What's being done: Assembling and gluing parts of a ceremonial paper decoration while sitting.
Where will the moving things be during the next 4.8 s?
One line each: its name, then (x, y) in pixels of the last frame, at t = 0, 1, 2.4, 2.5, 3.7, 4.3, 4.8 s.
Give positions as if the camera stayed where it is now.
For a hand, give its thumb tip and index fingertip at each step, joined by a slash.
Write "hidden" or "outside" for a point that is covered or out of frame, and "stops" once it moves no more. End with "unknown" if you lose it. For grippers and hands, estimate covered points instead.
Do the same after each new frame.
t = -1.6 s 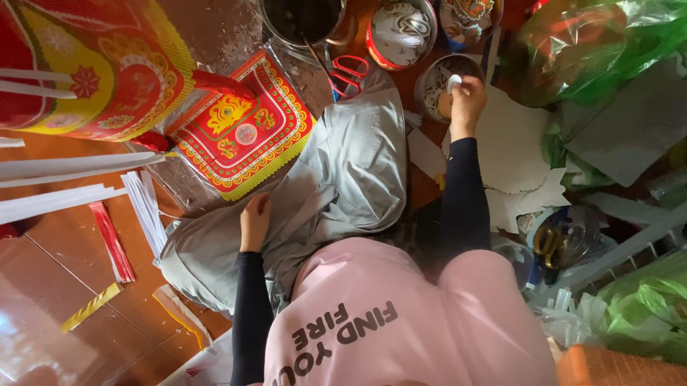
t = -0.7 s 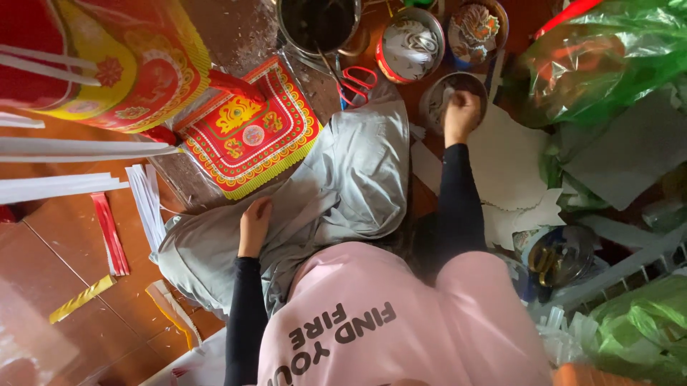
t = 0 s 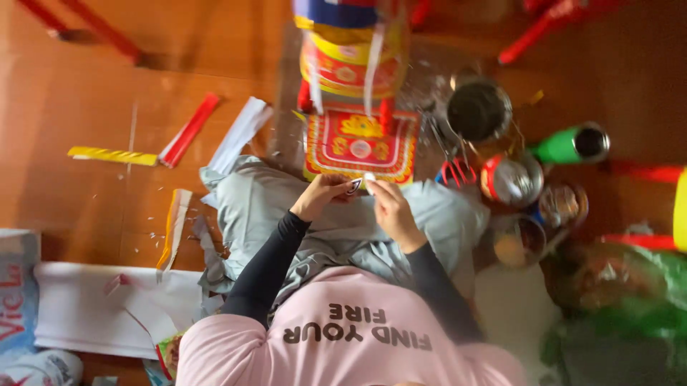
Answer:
paper eye cutout: (353, 186) outside hidden hidden hidden outside outside
paper eye cutout: (369, 178) (380, 141) hidden hidden hidden outside outside
left hand: (348, 181)/(354, 185) outside outside outside outside outside outside
right hand: (375, 197)/(368, 185) (390, 135)/(388, 130) outside outside outside outside outside

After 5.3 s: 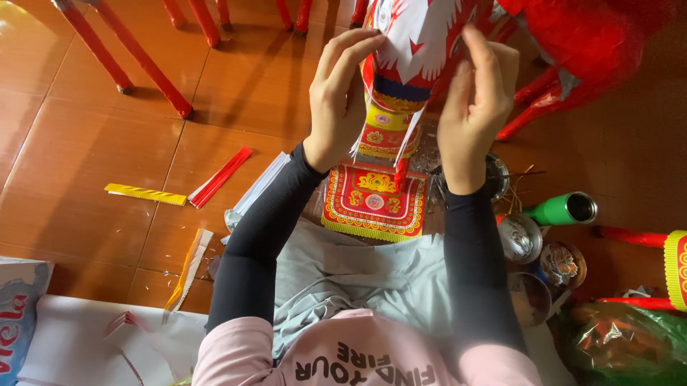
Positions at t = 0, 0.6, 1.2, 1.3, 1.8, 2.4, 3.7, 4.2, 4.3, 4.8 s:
paper eye cutout: (383, 16) (382, 19) (389, 3) (388, 2) (386, 16) stops
left hand: (356, 66)/(378, 40) (360, 56)/(378, 15) (369, 55)/(389, 10) (367, 56)/(388, 12) (351, 51)/(367, 17) (367, 63)/(384, 28) (361, 76)/(375, 40) (334, 89)/(349, 66) (326, 107)/(334, 91) (307, 192)/(307, 187)
right hand: (469, 63)/(474, 28) (472, 72)/(466, 42) (469, 69)/(461, 34) (471, 67)/(462, 35) (470, 66)/(471, 32) (479, 66)/(481, 42) (458, 76)/(467, 43) (471, 103)/(474, 86) (463, 128)/(463, 118) (462, 220)/(460, 219)

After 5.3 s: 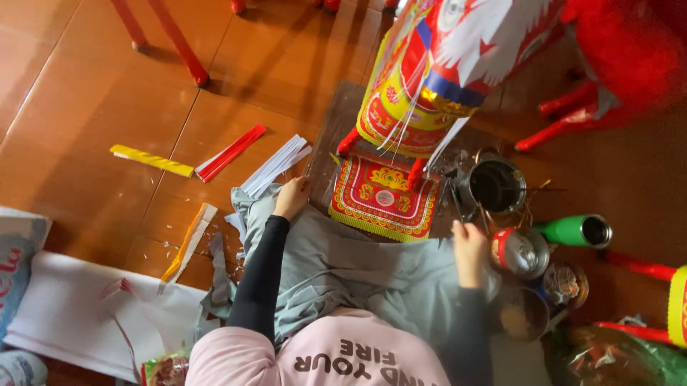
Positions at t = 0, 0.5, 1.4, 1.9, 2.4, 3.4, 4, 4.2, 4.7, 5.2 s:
red-handled scissors: (460, 232) (460, 232) (460, 232) (462, 223) (470, 253) hidden hidden hidden hidden hidden
blue-handled craft knife: hidden hidden (476, 231) (476, 231) (476, 231) (476, 231) (464, 230) (452, 228) (447, 232) (471, 208)
left hand: (310, 186)/(311, 181) (314, 191)/(314, 187) (292, 190)/(292, 188) (292, 192)/(292, 191) (295, 189)/(295, 187) (292, 191)/(294, 186) (293, 198)/(293, 194) (302, 192)/(300, 186) (411, 133)/(407, 72) (424, 140)/(419, 136)
right hand: (457, 223)/(458, 226) (431, 202)/(433, 202) (464, 225)/(467, 227) (463, 232)/(468, 221) (472, 271)/(473, 254) (468, 347)/(474, 342) (444, 235)/(451, 228) (444, 229)/(446, 225) (444, 228)/(445, 222) (447, 194)/(446, 190)

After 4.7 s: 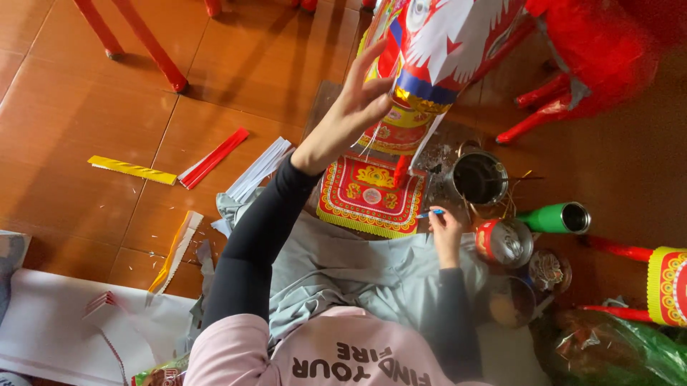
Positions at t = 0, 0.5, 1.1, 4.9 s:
blue-handled craft knife: (433, 213) (447, 174) (431, 174) hidden
left hand: (386, 101)/(382, 44) (401, 112)/(397, 109) (408, 84)/(410, 98) (456, 81)/(440, 30)
right hand: (431, 212)/(432, 207) (428, 169)/(427, 165) (412, 169)/(411, 165) unknown

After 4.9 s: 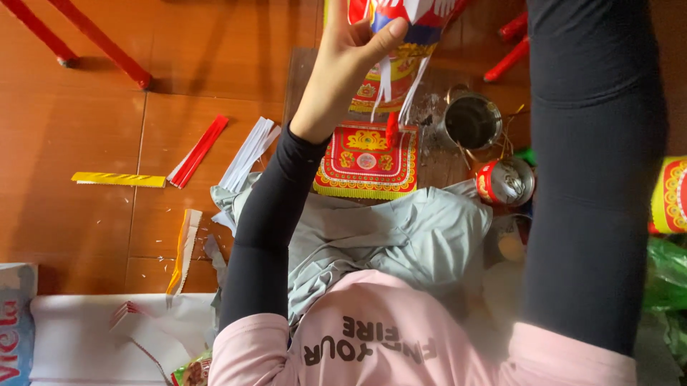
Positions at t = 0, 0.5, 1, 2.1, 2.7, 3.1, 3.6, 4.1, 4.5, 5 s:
green plastic bag of red pieces: (666, 273) (666, 273) (666, 273) (593, 290) (566, 256) (557, 249) (541, 248) (551, 247) (575, 256) (575, 245)
left hand: (396, 28)/outside (312, 109)/(287, 79) (323, 206)/(326, 203) (445, 355)/(437, 335) (482, 358)/(582, 369) (458, 326)/(537, 318) (410, 319)/(457, 307) (334, 294)/(340, 293) (289, 257)/(287, 254) (314, 228)/(318, 218)

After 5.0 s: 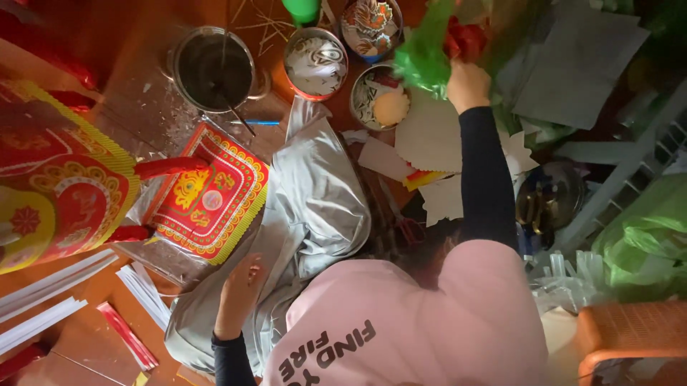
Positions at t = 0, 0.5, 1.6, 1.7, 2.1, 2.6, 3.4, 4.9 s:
red pointed paper ear: hidden (459, 40) (260, 170) (243, 179) (216, 194) (223, 195) (229, 191) (225, 229)
red pointed paper ear: hidden (461, 40) (260, 163) (243, 172) (214, 190) (220, 190) (220, 186) (228, 227)
thin glue brush: (238, 116) (238, 116) (238, 116) (238, 116) (238, 116) (238, 116) (238, 116) (238, 54)
left hand: (264, 268)/(260, 255) (281, 264)/(278, 251) (272, 199)/(271, 181) (256, 200)/(256, 180) (243, 212)/(232, 196) (246, 213)/(235, 199) (247, 209)/(239, 197) (245, 230)/(243, 232)
right hand: (455, 73)/(451, 63) (466, 53)/(468, 47) (277, 173)/(258, 171) (263, 198)/(235, 199) (233, 213)/(228, 208) (236, 215)/(239, 214) (230, 206)/(241, 205) (264, 61)/(258, 51)

